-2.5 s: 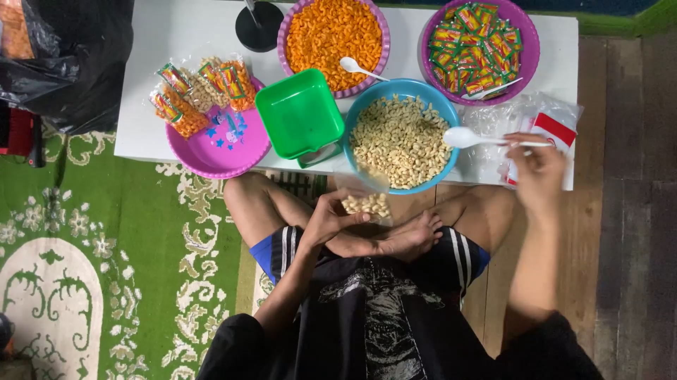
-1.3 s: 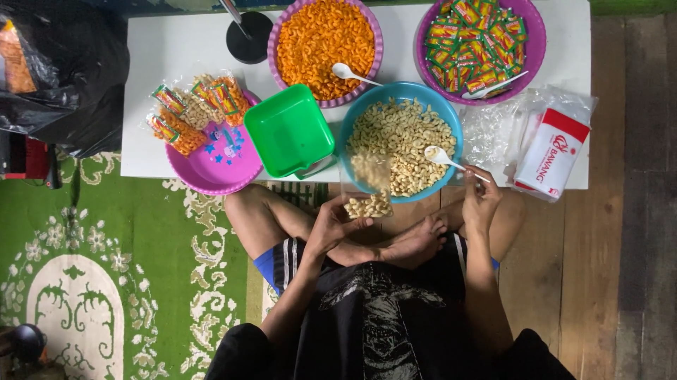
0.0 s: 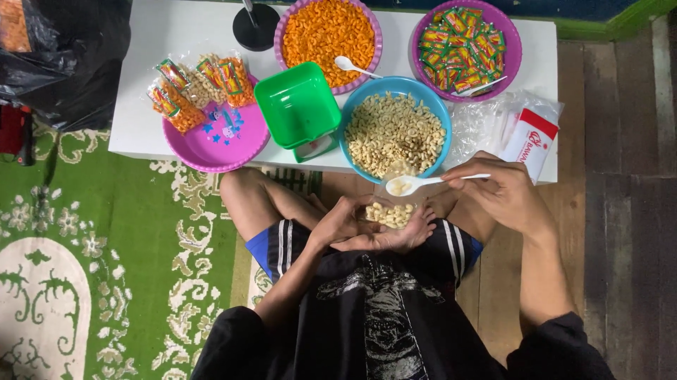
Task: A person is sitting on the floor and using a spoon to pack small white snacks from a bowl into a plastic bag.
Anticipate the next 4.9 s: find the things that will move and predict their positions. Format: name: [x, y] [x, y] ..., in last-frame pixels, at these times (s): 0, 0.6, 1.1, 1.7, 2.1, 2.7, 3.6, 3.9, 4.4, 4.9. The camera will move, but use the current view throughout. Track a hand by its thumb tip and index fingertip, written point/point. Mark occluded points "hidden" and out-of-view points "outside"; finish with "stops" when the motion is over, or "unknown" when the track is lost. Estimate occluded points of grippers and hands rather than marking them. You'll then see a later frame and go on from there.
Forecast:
white plastic spoon: [431, 180] [415, 199] [413, 197] [421, 183] [481, 139] [447, 147] [435, 142] [440, 146] [451, 147] [446, 159]
small clear plastic bag of white snacks: [390, 208] [389, 208] [387, 208] [384, 203] [370, 188] [363, 174] [370, 171] [367, 173] [375, 175] [382, 188]
left hand: [386, 230]/[390, 207] [380, 231]/[385, 207] [379, 229]/[381, 204] [379, 227]/[384, 202] [368, 212]/[370, 188] [370, 196]/[365, 175] [372, 191]/[369, 172] [369, 193]/[367, 174] [375, 193]/[375, 179] [384, 208]/[383, 191]
right hand: [449, 182]/[440, 177] [433, 208]/[420, 205] [431, 205]/[416, 198] [441, 191]/[431, 184] [509, 139]/[506, 139] [456, 151]/[454, 146] [443, 145]/[441, 138] [451, 152]/[451, 144] [472, 158]/[470, 153] [464, 160]/[463, 156]

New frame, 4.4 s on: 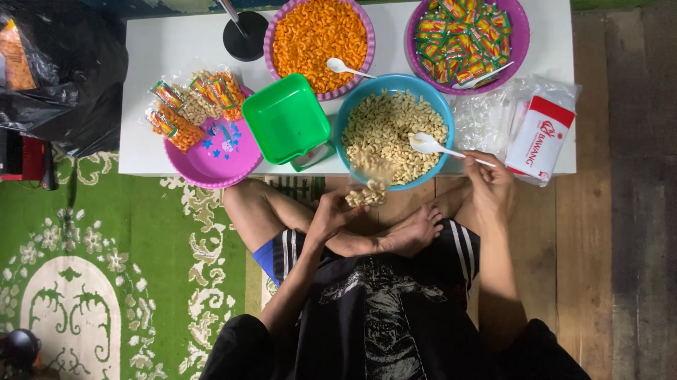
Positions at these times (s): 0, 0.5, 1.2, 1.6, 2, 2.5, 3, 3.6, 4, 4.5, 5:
white plastic spoon: [449, 152] [436, 173] [380, 196] [383, 193] [464, 123] [437, 136] [426, 138] [443, 147] [448, 156] [413, 179] [372, 208]
small clear plastic bag of white snacks: [368, 188] [375, 202] [371, 205] [367, 202] [354, 188] [346, 174] [351, 172] [359, 176] [369, 187] [370, 212] [367, 219]
left hand: [369, 206]/[369, 191] [377, 223]/[376, 206] [373, 224]/[375, 203] [373, 219]/[372, 201] [355, 205]/[356, 189] [353, 188]/[346, 179] [359, 186]/[352, 176] [369, 190]/[362, 186] [371, 207]/[354, 213] [379, 229]/[367, 224] [372, 235]/[369, 219]
right hand: [471, 162]/[469, 157] [454, 174]/[453, 170] [398, 199]/[382, 198] [403, 194]/[385, 191] [484, 124]/[479, 120] [449, 139]/[443, 134] [435, 139]/[431, 133] [456, 154]/[454, 147] [461, 159]/[461, 154] [430, 183]/[424, 176] [393, 209]/[374, 208]

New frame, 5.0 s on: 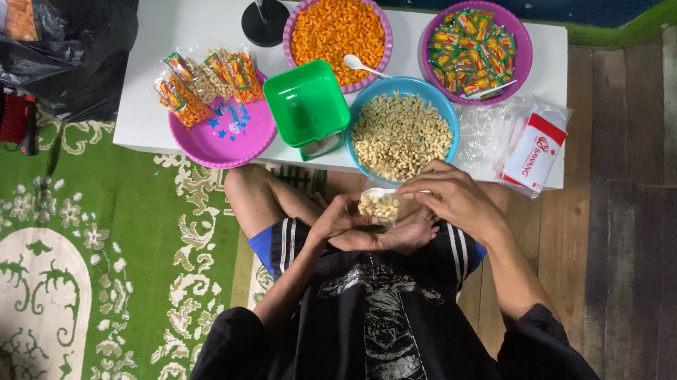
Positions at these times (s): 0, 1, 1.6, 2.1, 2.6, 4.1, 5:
white plastic spoon: [394, 191] [395, 192] [390, 195] [388, 201] [385, 209] [405, 182] [445, 142]
small clear plastic bag of white snacks: [380, 206] [379, 206] [377, 209] [374, 210] [372, 212] [378, 190] [366, 160]
left hand: [384, 221]/[382, 206] [385, 222]/[379, 209] [381, 226]/[378, 210] [379, 229]/[375, 212] [377, 233]/[372, 216] [377, 209]/[370, 197] [380, 174]/[365, 173]
right hand: [414, 194]/[396, 191] [414, 197]/[398, 194] [403, 193]/[396, 191] [398, 197]/[395, 198] [393, 205]/[391, 205] [418, 191]/[410, 188] [451, 142]/[448, 144]

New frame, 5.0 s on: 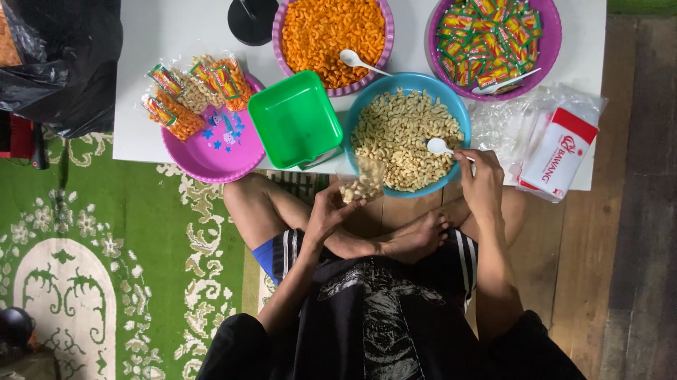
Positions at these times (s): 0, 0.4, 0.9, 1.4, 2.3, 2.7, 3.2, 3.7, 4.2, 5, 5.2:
white plastic spoon: [453, 152] [448, 153] [446, 156] [456, 161] [416, 219] [416, 224] [408, 224] [402, 232] [410, 228] [539, 147] [528, 172]
small clear plastic bag of white snacks: [361, 184] [364, 183] [365, 185] [375, 191] [385, 212] [383, 210] [382, 213] [380, 215] [380, 214] [380, 179] [383, 180]
left hand: [376, 200]/[361, 197] [376, 201]/[364, 195] [380, 200]/[365, 198] [385, 208]/[370, 206] [387, 235]/[381, 221] [381, 230]/[378, 215] [377, 230]/[379, 211] [376, 232]/[378, 213] [382, 231]/[378, 209] [374, 204]/[384, 179] [381, 219]/[386, 180]
right hand: [459, 153]/[456, 154] [459, 154]/[452, 154] [459, 158]/[451, 153] [474, 167]/[467, 162] [442, 234]/[429, 231] [444, 240]/[430, 236] [437, 239]/[420, 236] [416, 242]/[405, 239] [425, 235]/[416, 234] [602, 158]/[578, 155] [589, 165]/[559, 170]

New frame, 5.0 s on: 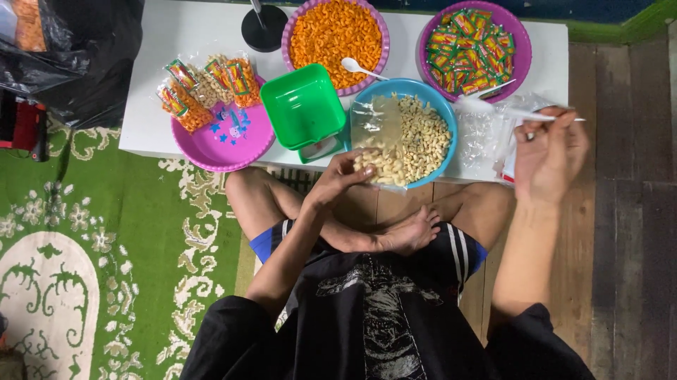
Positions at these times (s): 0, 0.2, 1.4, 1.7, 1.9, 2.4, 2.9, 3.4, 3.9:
white plastic spoon: [515, 113] [507, 131] [475, 170] [474, 169] [490, 170] [458, 148] [443, 157] stops
small clear plastic bag of white snacks: [379, 151] [382, 151] [387, 185] [385, 186] [379, 178] [353, 164] [361, 161] [358, 158] [369, 166]
left hand: [374, 172]/[382, 153] [380, 184]/[385, 153] [397, 206]/[394, 173] [392, 203]/[388, 174] [389, 202]/[383, 169] [369, 188]/[359, 154] [374, 182]/[365, 150] [373, 180]/[362, 152] [386, 171]/[375, 147]
right hand: [566, 116]/[548, 118] [555, 117]/[532, 128] [426, 191]/[426, 190] [420, 190]/[423, 187] [461, 159]/[446, 159] [467, 141]/[455, 146] [452, 156]/[449, 155] [449, 163]/[447, 158] [456, 164]/[452, 156]

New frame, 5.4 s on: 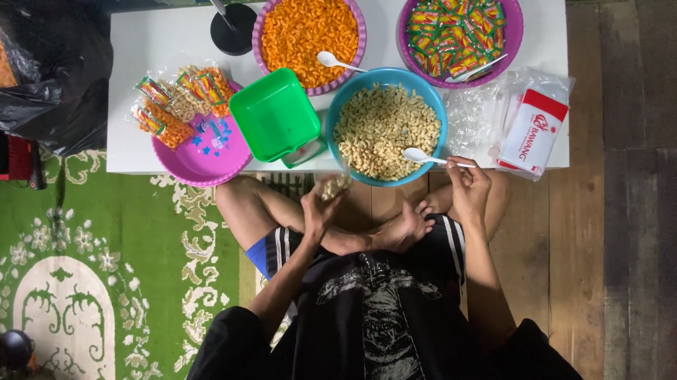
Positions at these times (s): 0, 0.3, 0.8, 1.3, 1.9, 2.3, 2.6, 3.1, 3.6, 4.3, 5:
white plastic spoon: [437, 160] [432, 161] [432, 162] [427, 164] [424, 163] [427, 161] [425, 163] [437, 160] [417, 164] stops
small clear plastic bag of white snacks: [334, 186] [306, 181] [316, 185] [337, 182] [345, 171] [332, 207] [351, 185] [319, 200] [341, 199] [346, 196] [347, 197]
left hand: [346, 193]/[332, 180] [335, 183]/[317, 162] [334, 194]/[317, 180] [352, 194]/[339, 178] [361, 187]/[347, 168] [355, 214]/[342, 196] [365, 200]/[353, 181] [339, 209]/[321, 190] [362, 213]/[345, 198] [366, 210]/[352, 196] [368, 212]/[353, 196]
right hand: [449, 164]/[447, 157] [446, 165]/[444, 158] [444, 166]/[441, 159] [439, 168]/[437, 162] [435, 169]/[432, 162] [439, 165]/[435, 160] [438, 166]/[434, 161] [453, 163]/[446, 158] [427, 166]/[420, 162] [435, 173]/[428, 167] [430, 173]/[422, 167]

